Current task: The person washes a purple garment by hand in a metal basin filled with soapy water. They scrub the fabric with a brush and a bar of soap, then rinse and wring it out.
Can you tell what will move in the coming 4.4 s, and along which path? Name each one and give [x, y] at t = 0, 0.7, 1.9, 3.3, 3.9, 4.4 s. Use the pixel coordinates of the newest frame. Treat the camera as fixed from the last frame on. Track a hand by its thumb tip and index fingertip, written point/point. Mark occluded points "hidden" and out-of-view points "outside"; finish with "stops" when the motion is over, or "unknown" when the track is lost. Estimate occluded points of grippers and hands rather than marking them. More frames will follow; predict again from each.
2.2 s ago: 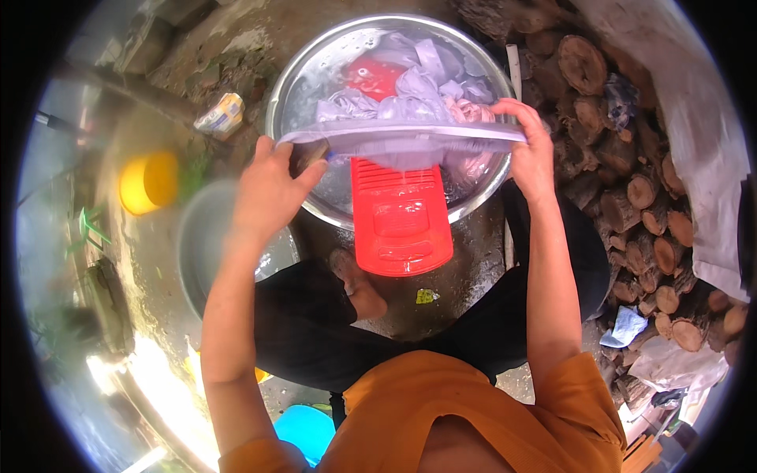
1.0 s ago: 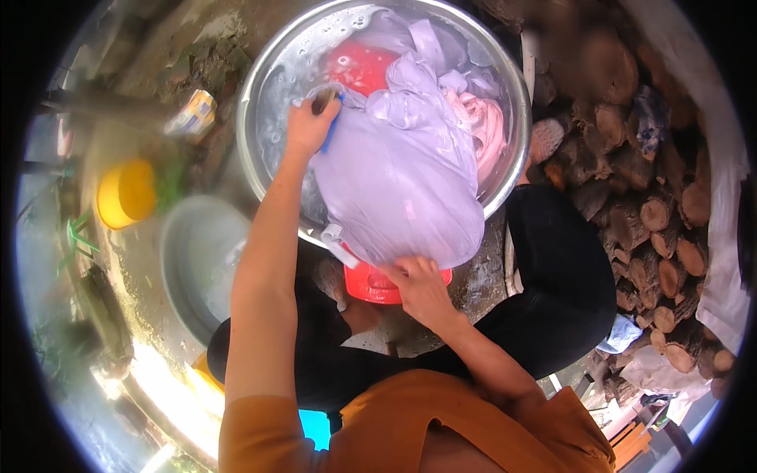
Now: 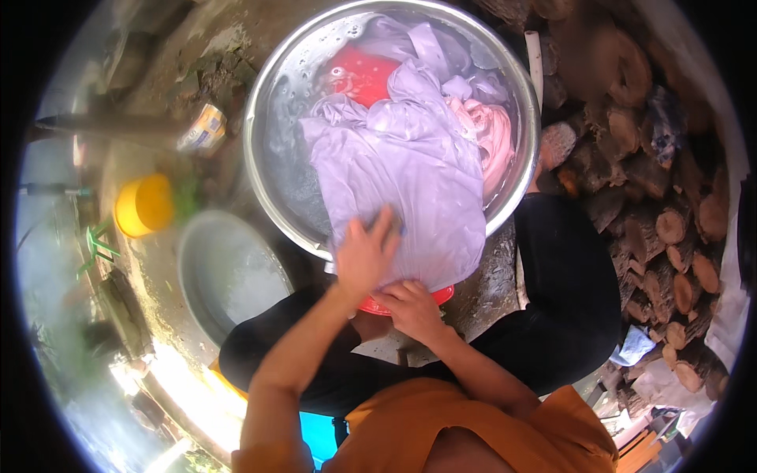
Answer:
light purple garment: [402, 189] [401, 194] [402, 198] [399, 187] [397, 209] [397, 195]
wooden scrub brush with blue bristles: [381, 227] [364, 189] [386, 133] [402, 258] [411, 151] [342, 203]
left hand: [398, 238]/[388, 207] [379, 193]/[365, 171] [399, 141]/[387, 118] [413, 264]/[417, 235] [420, 163]/[414, 138] [352, 210]/[336, 187]
right hand: [392, 307]/[377, 296] [389, 309]/[374, 296] [384, 305]/[371, 297] [380, 316]/[368, 301] [375, 314]/[360, 301] [381, 308]/[369, 299]

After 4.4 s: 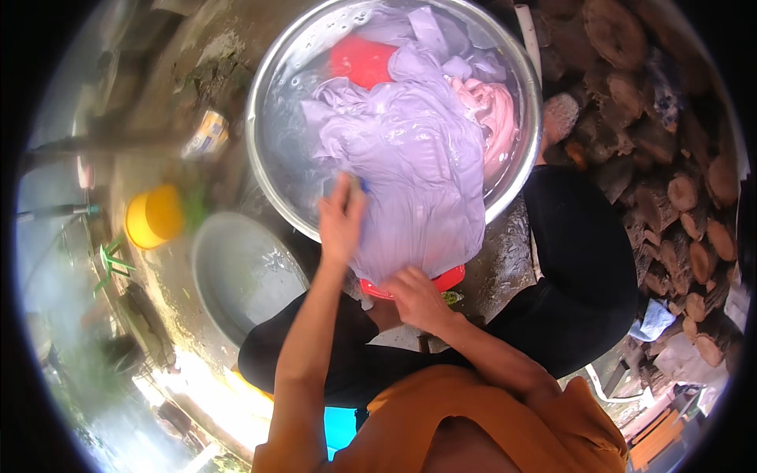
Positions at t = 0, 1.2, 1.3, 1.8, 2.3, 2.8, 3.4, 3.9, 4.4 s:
light purple garment: [405, 180] [416, 181] [416, 177] [392, 155] [402, 181] [401, 161] [409, 173] [402, 172] [406, 159]
wooden scrub brush with blue bristles: [350, 192] [406, 124] [408, 128] [425, 206] [478, 130] [370, 216] [368, 115] [404, 121] [356, 221]
left hand: [360, 198]/[343, 176] [422, 135]/[411, 107] [424, 141]/[409, 111] [357, 272]/[353, 263] [310, 171]/[306, 166] [401, 311]/[419, 292] [411, 299]/[428, 288] [410, 297]/[427, 288] [407, 296]/[423, 292]
right hand: [397, 295]/[384, 287] [389, 294]/[380, 288] [418, 247]/[424, 223] [408, 217]/[446, 168] [470, 147]/[486, 109] [369, 218]/[359, 197] [366, 130]/[359, 107] [400, 135]/[401, 116] [356, 236]/[343, 217]

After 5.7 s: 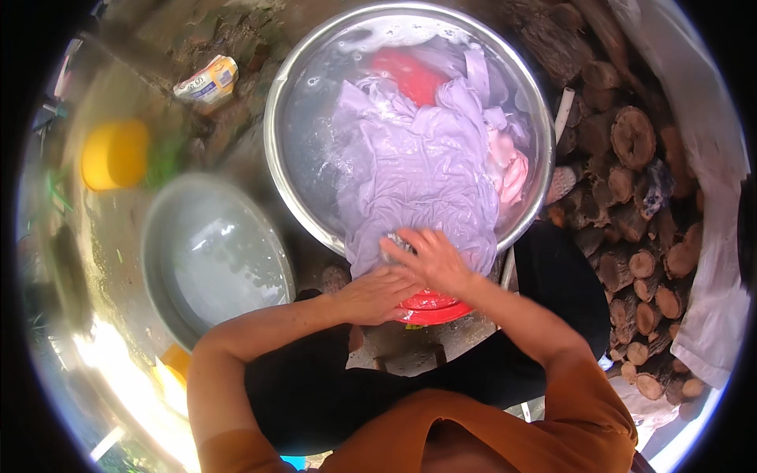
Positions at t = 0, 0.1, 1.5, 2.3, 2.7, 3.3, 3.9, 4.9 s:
light purple garment: [420, 183] [411, 202] [426, 171] [421, 181] [419, 177] [414, 182] [417, 172] [424, 177]
wooden scrub brush with blue bristles: [402, 246] [405, 147] [475, 138] [385, 231] [378, 238] [444, 133] [383, 212] [463, 135]
left hand: [403, 316]/[421, 286] [407, 310]/[427, 282] [419, 252]/[431, 238] [408, 306]/[424, 281] [413, 295]/[425, 275] [408, 263]/[425, 247] [407, 301]/[415, 277] [428, 289]/[434, 276]
right hand: [400, 264]/[384, 240] [396, 179]/[389, 153] [470, 143]/[478, 130] [389, 232]/[384, 208] [377, 250]/[364, 223] [435, 146]/[441, 132] [382, 232]/[370, 215] [455, 148]/[457, 126]

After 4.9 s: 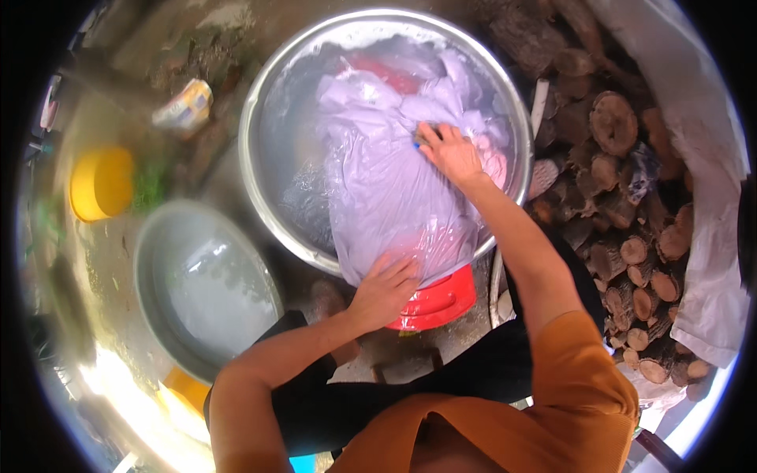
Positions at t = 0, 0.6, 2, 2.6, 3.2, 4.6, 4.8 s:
light purple garment: [396, 183] [382, 162] outside [420, 49] [394, 177] [401, 224] [384, 226]
wooden scrub brush with blue bristles: [431, 137] [488, 162] stops
left hand: [411, 296]/[415, 282] [317, 237]/[316, 207] outside [220, 18]/outside [307, 194]/[292, 182] [401, 256]/[393, 251] [370, 186]/[360, 178]
right hand: [424, 150]/[424, 129] [429, 241]/[430, 209] unknown

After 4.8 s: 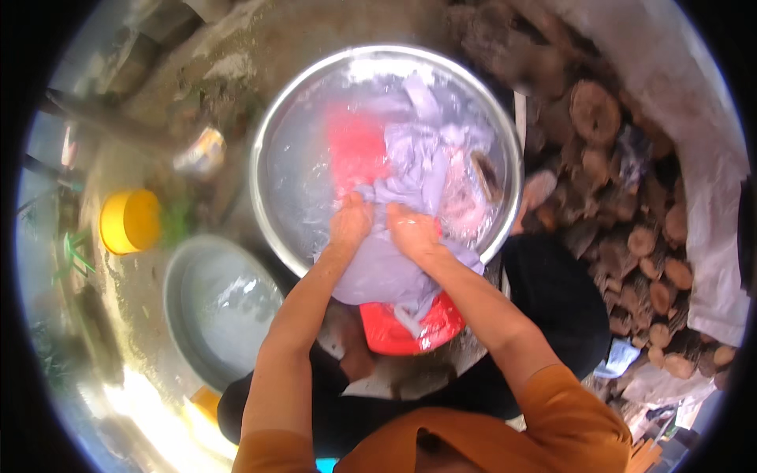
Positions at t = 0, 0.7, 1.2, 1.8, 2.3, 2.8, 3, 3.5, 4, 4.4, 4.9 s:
light purple garment: [390, 248] [400, 243] [401, 249] [408, 250] [413, 242] [409, 195] [484, 184] [486, 197] [413, 158] [399, 145] [392, 209]
left hand: [375, 213]/[366, 206] [400, 228]/[392, 219] [400, 236]/[393, 220] [406, 215]/[397, 202] [402, 205]/[387, 197] [292, 143]/[280, 118] [389, 213]/[375, 153] [325, 132]/[331, 122] [280, 77]/[294, 70] [282, 128]/[289, 111] [417, 288]/[411, 273]
right hand: [397, 223]/[394, 207] [410, 218]/[419, 208] [409, 232]/[413, 224] [411, 200]/[414, 189] [429, 215]/[434, 196] [519, 210]/[527, 212] [591, 156]/[586, 154] [663, 112]/[650, 112] [583, 71]/[567, 75] [543, 190]/[547, 178] [460, 208]/[467, 205]

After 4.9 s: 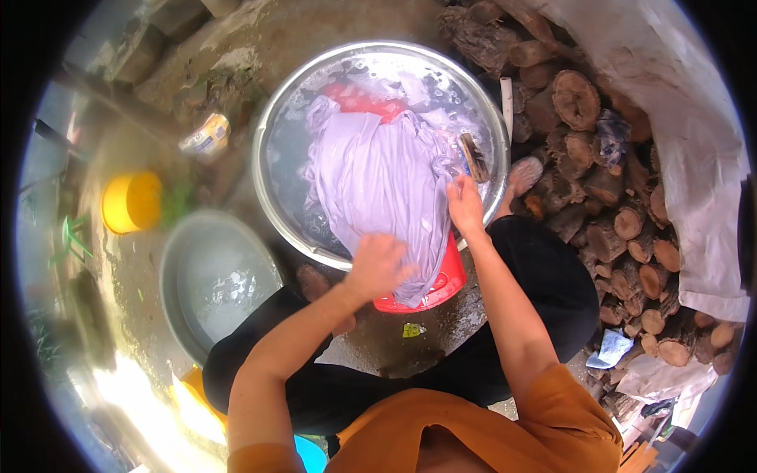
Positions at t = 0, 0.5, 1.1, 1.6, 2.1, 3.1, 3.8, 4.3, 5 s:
light purple garment: [381, 187] [388, 208] [393, 193] [386, 216] [384, 213] [391, 227] [382, 222] [372, 213] [382, 214]
left hand: [403, 261]/[397, 246] [368, 313]/[365, 307] [345, 284]/[359, 262] [389, 321]/[390, 312] [401, 325]/[402, 324] [339, 296]/[349, 287] [351, 317]/[343, 310] [376, 281]/[368, 265] [336, 199]/[331, 203]
right hand: [445, 189]/[452, 187] [468, 245]/[466, 247] [495, 208]/[493, 207] [455, 252]/[463, 252] [425, 239]/[429, 235] [476, 264]/[465, 257] [424, 180]/[421, 157] [408, 172]/[407, 174] [420, 246]/[416, 228]

